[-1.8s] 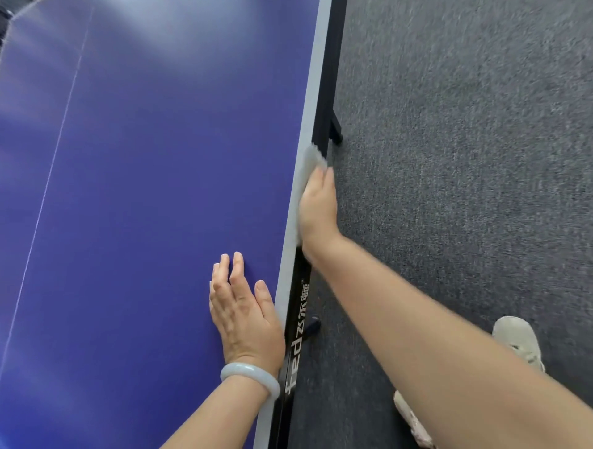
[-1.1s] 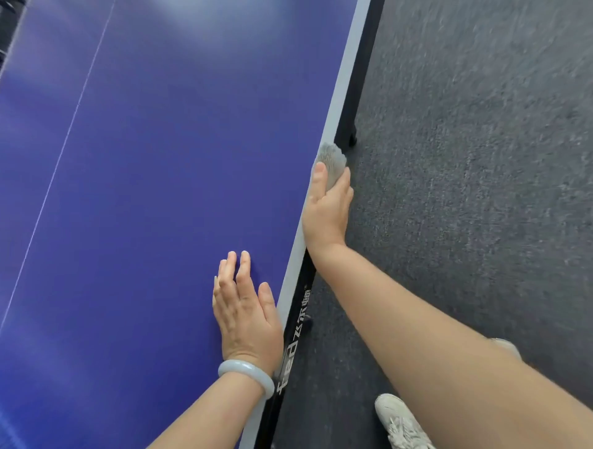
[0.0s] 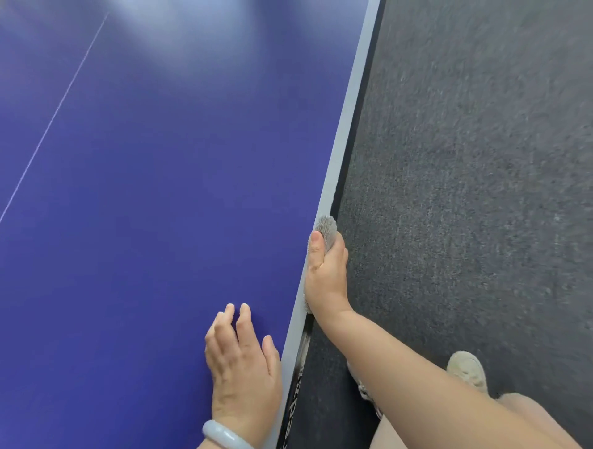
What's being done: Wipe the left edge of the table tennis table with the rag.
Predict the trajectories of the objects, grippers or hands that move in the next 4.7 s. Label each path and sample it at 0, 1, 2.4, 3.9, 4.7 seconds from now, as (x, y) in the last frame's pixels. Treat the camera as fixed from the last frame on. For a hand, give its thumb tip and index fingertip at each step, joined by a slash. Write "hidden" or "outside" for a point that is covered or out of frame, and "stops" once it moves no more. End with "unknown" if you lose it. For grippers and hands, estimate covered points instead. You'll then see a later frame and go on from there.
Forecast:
gray rag: (326, 232) (340, 174) (345, 132) (359, 63) (376, 0)
left hand: (264, 344)/(246, 319) (318, 143)/(322, 101) (318, 122)/(324, 99) (340, 41)/(330, 8) (336, 40)/(331, 3)
right hand: (317, 232)/(334, 227) (331, 173)/(356, 151) (336, 129)/(359, 120) (351, 58)/(372, 53) outside

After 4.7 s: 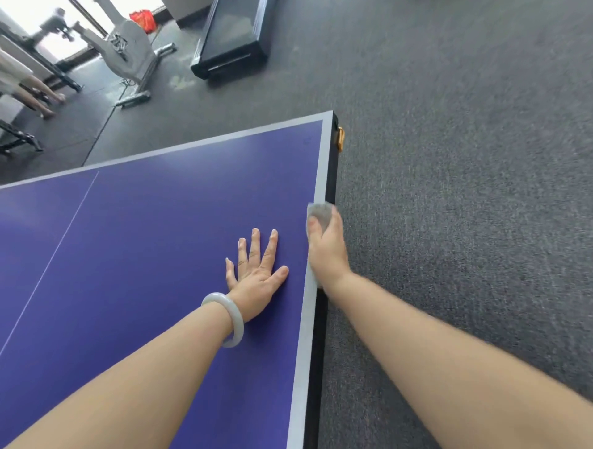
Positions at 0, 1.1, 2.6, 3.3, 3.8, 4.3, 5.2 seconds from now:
gray rag: (321, 216) (318, 229) (324, 190) (324, 224) (322, 224) (321, 236) (308, 413)
left hand: (283, 265)/(272, 229) (284, 264)/(270, 229) (309, 221)/(296, 189) (298, 226)/(295, 191) (299, 222)/(296, 190) (278, 336)/(267, 295) (271, 339)/(273, 293)
right hand: (310, 217)/(331, 206) (304, 231)/(330, 214) (315, 189)/(334, 183) (315, 226)/(333, 219) (313, 226)/(333, 218) (313, 240)/(334, 231) (297, 428)/(324, 376)

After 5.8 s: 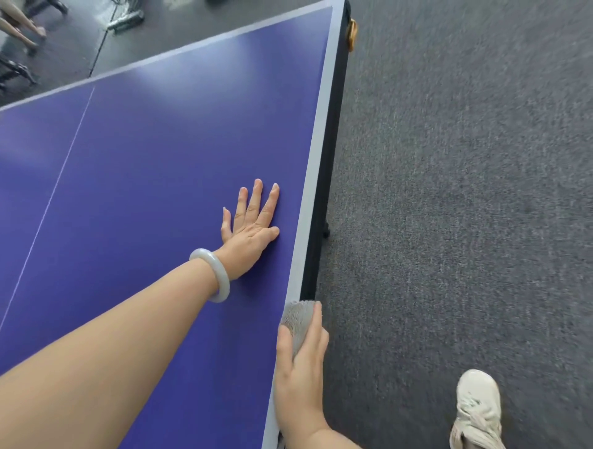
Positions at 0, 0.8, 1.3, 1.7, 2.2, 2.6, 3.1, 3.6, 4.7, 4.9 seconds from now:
gray rag: (297, 322) (309, 236) (286, 383) (291, 357) (299, 318) (294, 362) (299, 333) (296, 366) outside outside
left hand: (272, 229)/(276, 186) (248, 389)/(230, 338) (244, 380)/(231, 336) (245, 377)/(231, 337) (245, 376)/(231, 337) (245, 373)/(234, 332) outside outside outside outside
right hand: (281, 323)/(316, 293) (297, 242)/(325, 229) (269, 396)/(308, 349) (277, 368)/(316, 335) (283, 333)/(316, 309) (274, 373)/(306, 349) (280, 346)/(303, 328) (275, 381)/(297, 352) outside outside

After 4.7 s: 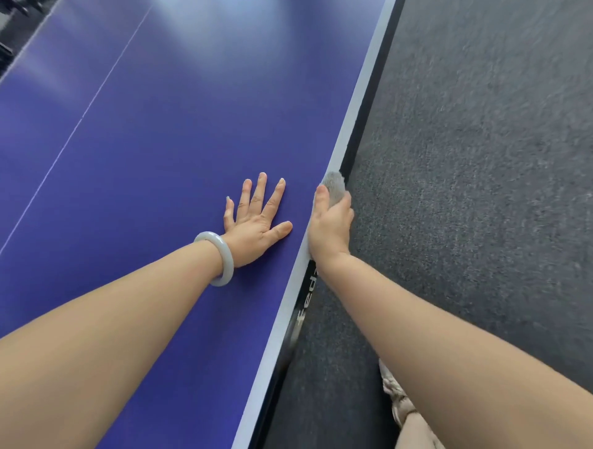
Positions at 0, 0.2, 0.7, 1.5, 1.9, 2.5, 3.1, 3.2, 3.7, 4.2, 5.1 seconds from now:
gray rag: (334, 188) (309, 263) (302, 282) (300, 288) (277, 366) (261, 409) outside outside outside outside (281, 324)
left hand: (288, 222)/(280, 180) (287, 222)/(281, 181) (287, 219)/(280, 180) (240, 363)/(240, 313) (234, 373)/(238, 330) (229, 373)/(241, 329) (230, 371)/(242, 327) (229, 371)/(241, 326) (229, 370)/(241, 326) (234, 368)/(242, 326) (296, 225)/(293, 192)
right hand: (322, 185)/(345, 188) (296, 262)/(327, 253) (287, 279)/(320, 265) (284, 294)/(315, 280) (259, 375)/(297, 351) (238, 424)/(284, 386) outside (224, 436)/(244, 420) outside outside/(266, 422) (261, 327)/(308, 296)

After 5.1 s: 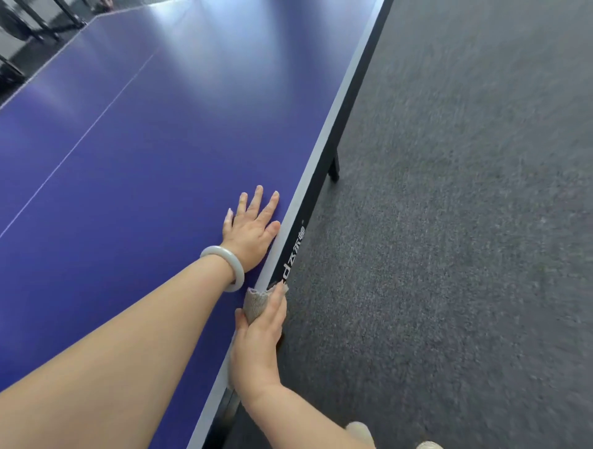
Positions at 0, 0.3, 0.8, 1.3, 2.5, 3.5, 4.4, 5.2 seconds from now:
gray rag: (257, 305) (285, 237) (327, 159) (341, 128) (382, 21) (375, 36) outside outside
left hand: (274, 219)/(273, 192) (275, 200)/(278, 177) (277, 204)/(273, 172) (280, 190)/(277, 168) (329, 85)/(327, 62) (329, 88)/(327, 81) (352, 30)/(347, 6) outside
right hand: (238, 305)/(282, 282) (268, 238)/(305, 219) (310, 157)/(328, 154) (325, 124)/(339, 129) (369, 20)/(376, 27) (365, 32)/(371, 43) outside outside

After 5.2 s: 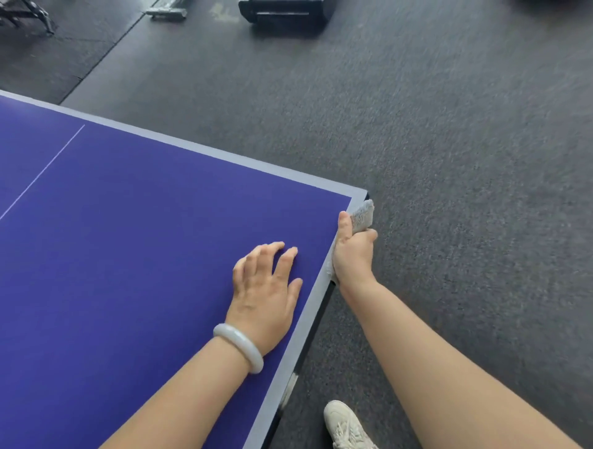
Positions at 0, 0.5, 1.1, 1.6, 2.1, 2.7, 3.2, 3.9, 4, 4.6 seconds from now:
gray rag: (360, 218) (393, 213) (343, 176) (349, 186) (303, 192) (248, 174) (230, 172) (277, 176) (297, 177) (332, 196)
left hand: (297, 277)/(290, 250) (306, 166)/(276, 156) (300, 164)/(274, 152) (276, 188)/(266, 159) (234, 175)/(209, 168) (231, 176)/(209, 169) (230, 179)/(209, 169) (231, 173)/(210, 170) stops
right hand: (343, 212)/(352, 230) (388, 189)/(379, 172) (353, 187)/(329, 166) (344, 183)/(326, 185) (299, 181)/(288, 175) (248, 172)/(245, 165) (228, 162)/(228, 166) (275, 166)/(266, 165) (295, 172)/(285, 167) (339, 212)/(316, 172)

